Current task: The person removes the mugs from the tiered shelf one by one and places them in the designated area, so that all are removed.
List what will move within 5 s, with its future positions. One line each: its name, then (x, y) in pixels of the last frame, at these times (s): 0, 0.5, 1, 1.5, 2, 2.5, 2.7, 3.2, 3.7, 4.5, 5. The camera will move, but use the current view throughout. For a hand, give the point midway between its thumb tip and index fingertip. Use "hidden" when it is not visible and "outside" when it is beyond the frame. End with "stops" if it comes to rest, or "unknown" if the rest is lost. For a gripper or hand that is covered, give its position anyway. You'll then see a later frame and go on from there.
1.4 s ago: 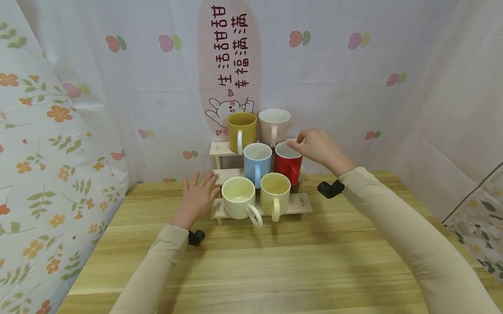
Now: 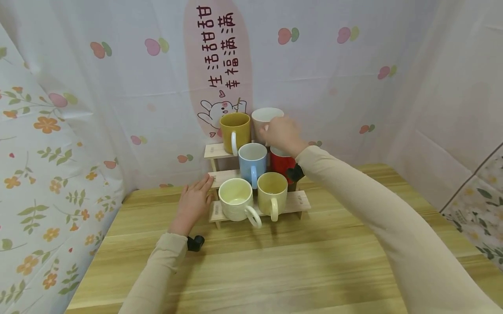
pale pink mug: (266, 124) (266, 124) (264, 124) (270, 110) (298, 108) (313, 116) (314, 121) (314, 135) (313, 150) (308, 164) (308, 165)
right hand: (268, 136) (269, 133) (271, 130) (280, 115) (307, 113) (325, 123) (327, 127) (325, 141) (323, 155) (314, 169) (312, 169)

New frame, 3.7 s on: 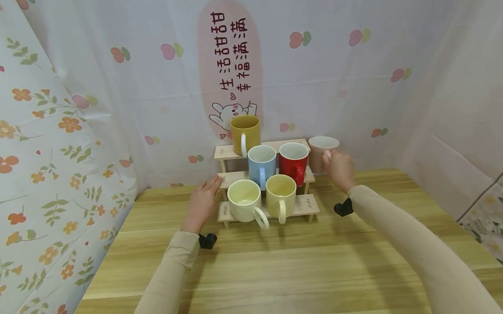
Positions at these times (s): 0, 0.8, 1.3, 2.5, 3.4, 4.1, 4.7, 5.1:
pale pink mug: (322, 154) (316, 167) stops
right hand: (333, 159) (323, 172) (321, 173) (321, 173) (321, 150) (293, 140) (270, 136) (261, 136)

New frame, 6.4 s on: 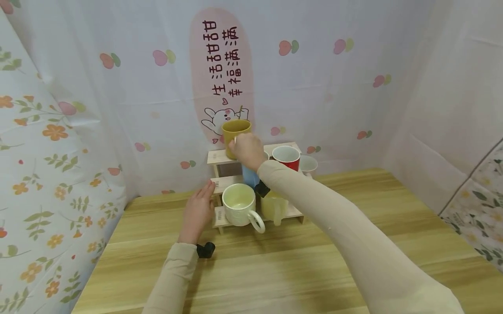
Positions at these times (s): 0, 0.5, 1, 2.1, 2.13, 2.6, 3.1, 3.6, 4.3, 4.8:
mustard mug with white handle: (237, 139) (235, 137) (250, 118) (308, 122) (310, 123) (328, 140) (335, 154) (333, 172) (330, 175) (328, 173)
right hand: (238, 147) (240, 139) (258, 123) (318, 128) (320, 129) (339, 144) (346, 159) (343, 176) (339, 181) (338, 183)

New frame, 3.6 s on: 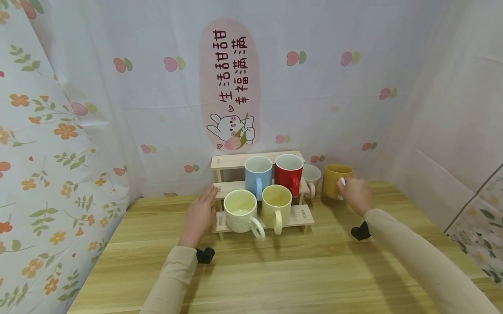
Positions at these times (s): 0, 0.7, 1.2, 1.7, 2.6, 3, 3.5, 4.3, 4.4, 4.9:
right hand: (347, 187) (343, 191) (342, 193) (340, 193) (338, 191) (338, 192) (346, 188) (344, 186) (343, 185) (326, 184)

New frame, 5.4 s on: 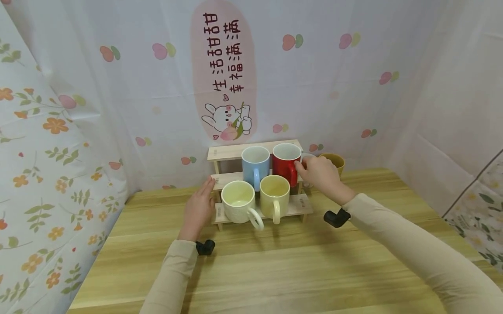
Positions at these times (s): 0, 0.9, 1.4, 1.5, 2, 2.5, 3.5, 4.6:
red mug: (287, 163) (288, 163) (297, 160) (301, 160) (333, 162) (365, 172) (359, 180) (356, 175)
right hand: (305, 170) (299, 171) (310, 167) (315, 167) (349, 170) (379, 179) (371, 184) (364, 185)

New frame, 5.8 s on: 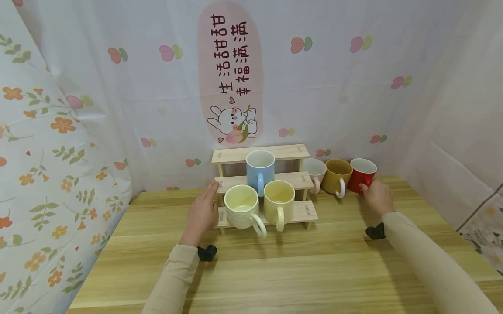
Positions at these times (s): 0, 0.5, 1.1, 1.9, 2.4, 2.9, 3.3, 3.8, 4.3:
right hand: (371, 187) (362, 183) (334, 184) (304, 182) (282, 183) (270, 183) (266, 183) stops

